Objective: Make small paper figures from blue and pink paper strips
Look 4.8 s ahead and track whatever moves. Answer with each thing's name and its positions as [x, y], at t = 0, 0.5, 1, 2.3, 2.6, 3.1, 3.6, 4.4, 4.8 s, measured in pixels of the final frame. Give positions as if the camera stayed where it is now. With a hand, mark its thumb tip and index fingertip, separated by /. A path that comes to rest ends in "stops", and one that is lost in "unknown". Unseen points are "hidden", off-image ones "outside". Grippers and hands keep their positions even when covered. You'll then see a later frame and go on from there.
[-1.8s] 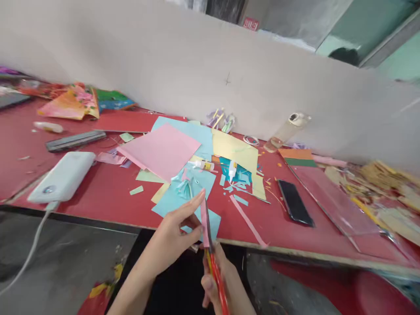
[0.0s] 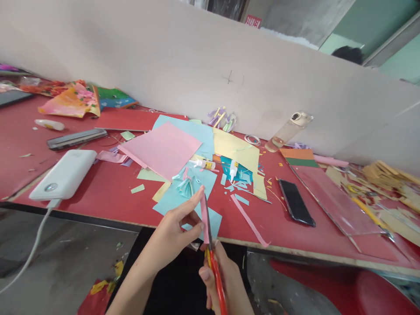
red and yellow scissors: [212, 256] [211, 255] [210, 258] [240, 214] [254, 208] stops
narrow pink paper strip: [205, 219] [204, 219] [204, 219] [201, 217] [209, 222] [232, 223] [231, 207] [229, 195] [225, 190]
pleated blue paper figure: [186, 185] [186, 185] [186, 185] [186, 185] [186, 185] [186, 185] [189, 184] [206, 207] [205, 210]
left hand: [202, 224]/[203, 189] [202, 222]/[202, 189] [202, 224]/[202, 189] [201, 219]/[203, 191] [212, 220]/[217, 211] [192, 192]/[195, 192] [187, 171]/[191, 165] [199, 198]/[200, 200] [199, 197]/[195, 197]
right hand: [200, 263]/[195, 241] [199, 258]/[197, 248] [198, 269]/[197, 235] [242, 218]/[244, 210] [228, 226]/[224, 214] [235, 226]/[233, 225] [232, 205]/[241, 211] [228, 196]/[232, 187] [218, 200]/[217, 193]

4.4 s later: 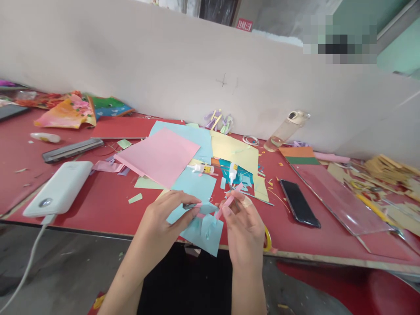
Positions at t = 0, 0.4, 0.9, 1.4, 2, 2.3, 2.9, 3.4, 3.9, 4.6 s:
narrow pink paper strip: [228, 202] [223, 197] [220, 211] [219, 212] [217, 212] [217, 217] [208, 223] [207, 225] [212, 220] [208, 225]
pleated blue paper figure: [203, 219] [202, 222] [201, 222] [203, 224] [203, 228] [205, 231] [205, 229] [202, 230] [204, 232] [203, 233]
left hand: [196, 207]/[198, 209] [196, 206]/[193, 206] [194, 207]/[192, 206] [196, 210]/[194, 208] [200, 215]/[197, 209] [203, 218]/[201, 213] [194, 213]/[204, 214] [203, 218]/[207, 217] [203, 220]/[208, 220] [201, 221]/[208, 221]
right hand: [226, 204]/[231, 193] [216, 208]/[216, 200] [218, 214]/[219, 210] [215, 216]/[212, 214] [212, 216]/[206, 217] [227, 214]/[236, 205] [217, 214]/[218, 204] [215, 211]/[214, 204] [223, 209]/[220, 204] [219, 210]/[217, 203]

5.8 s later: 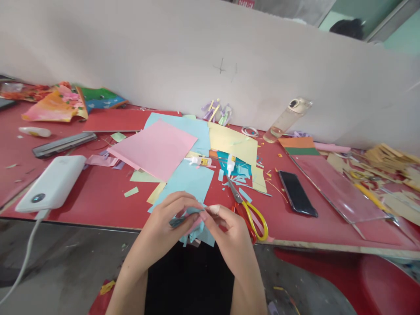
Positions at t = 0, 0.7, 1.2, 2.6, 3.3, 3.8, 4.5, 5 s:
narrow pink paper strip: [197, 223] [189, 229] [195, 222] [188, 224] [186, 225] [186, 224] [186, 230] [187, 230]
left hand: [196, 212]/[203, 212] [189, 212]/[201, 217] [191, 206]/[191, 190] [192, 209]/[196, 208] [189, 209]/[194, 208] [188, 208]/[193, 204] stops
right hand: [201, 211]/[197, 217] [194, 219]/[192, 223] [202, 210]/[202, 212] [195, 215]/[194, 216] [193, 217]/[194, 216] [195, 212]/[195, 215] [195, 217]/[196, 216] [200, 215]/[196, 218]

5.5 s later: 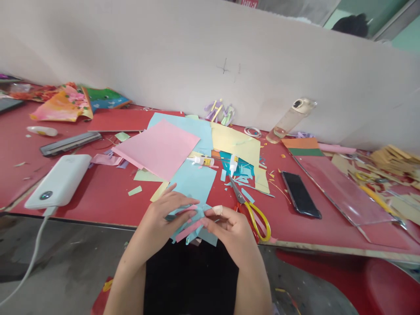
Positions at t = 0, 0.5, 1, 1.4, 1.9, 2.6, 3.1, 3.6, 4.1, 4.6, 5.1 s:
narrow pink paper strip: [190, 229] [188, 228] [203, 210] hidden hidden [200, 217] [201, 227] [200, 227] [200, 227] [197, 229] [198, 223]
pleated blue paper figure: [194, 221] [193, 220] [204, 203] [203, 198] [196, 198] [197, 227] [196, 232] [195, 231] [196, 232] [193, 230] [194, 226]
left hand: [193, 210]/[200, 205] [193, 209]/[198, 205] [196, 245]/[199, 209] [196, 210]/[212, 197] [198, 214]/[210, 209] [201, 207]/[196, 193] [203, 215]/[197, 198] [201, 213]/[197, 201] [200, 213]/[197, 205] [195, 213]/[192, 209] [196, 208]/[193, 205]
right hand: [200, 218]/[201, 216] [199, 216]/[200, 215] [212, 202]/[219, 193] [208, 198]/[213, 191] [207, 201]/[210, 192] [208, 210]/[206, 204] [203, 206]/[199, 210] [199, 210]/[198, 210] [199, 211]/[199, 212] [235, 197]/[236, 200] [206, 166]/[205, 160]

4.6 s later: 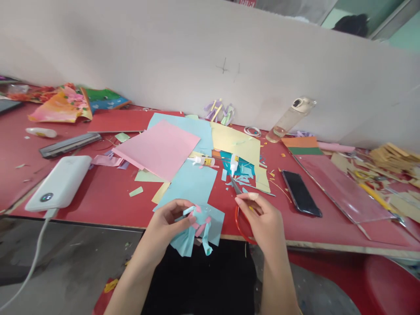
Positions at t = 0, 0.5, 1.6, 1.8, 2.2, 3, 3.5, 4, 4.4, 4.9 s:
narrow pink paper strip: [200, 228] [201, 223] [201, 212] stops
pleated blue paper figure: [196, 230] [197, 226] [196, 216] stops
glue bottle with yellow label: [205, 161] [205, 160] [218, 193] [219, 194] [215, 194] stops
left hand: [198, 213]/[194, 209] [199, 207]/[195, 205] [197, 199]/[195, 194] stops
right hand: [238, 196]/[238, 199] [207, 166]/[206, 160] [211, 195]/[217, 189] [209, 196]/[216, 190] [207, 196]/[214, 189] [206, 198]/[212, 189] [206, 196]/[212, 188] [205, 196]/[212, 188] [204, 197]/[211, 187] [207, 197]/[213, 191]

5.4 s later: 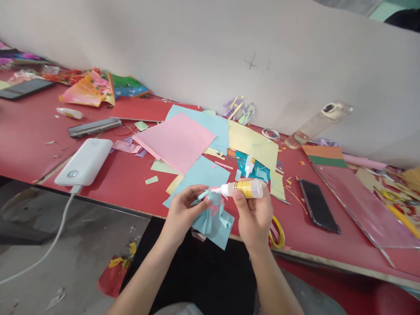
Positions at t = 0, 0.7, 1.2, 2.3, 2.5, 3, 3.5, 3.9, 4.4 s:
narrow pink paper strip: [215, 209] [219, 214] stops
pleated blue paper figure: [209, 213] [215, 219] stops
glue bottle with yellow label: [242, 188] [245, 184] [247, 187] [243, 199] [241, 204] [239, 202] [237, 198] [234, 191] [233, 190]
left hand: [213, 198]/[210, 190] [214, 206]/[210, 192] [215, 208]/[211, 194] [216, 208]/[212, 196] [215, 207]/[211, 196] [215, 206]/[213, 202] [216, 205]/[214, 202] [214, 204]/[212, 202] [214, 205]/[210, 197]
right hand: [233, 190]/[237, 185] [242, 183]/[241, 184] [244, 186]/[242, 184] [226, 205]/[241, 197] [223, 208]/[237, 200] [221, 206]/[233, 198] [220, 202]/[234, 193] [217, 200]/[230, 188] [216, 200]/[226, 185]

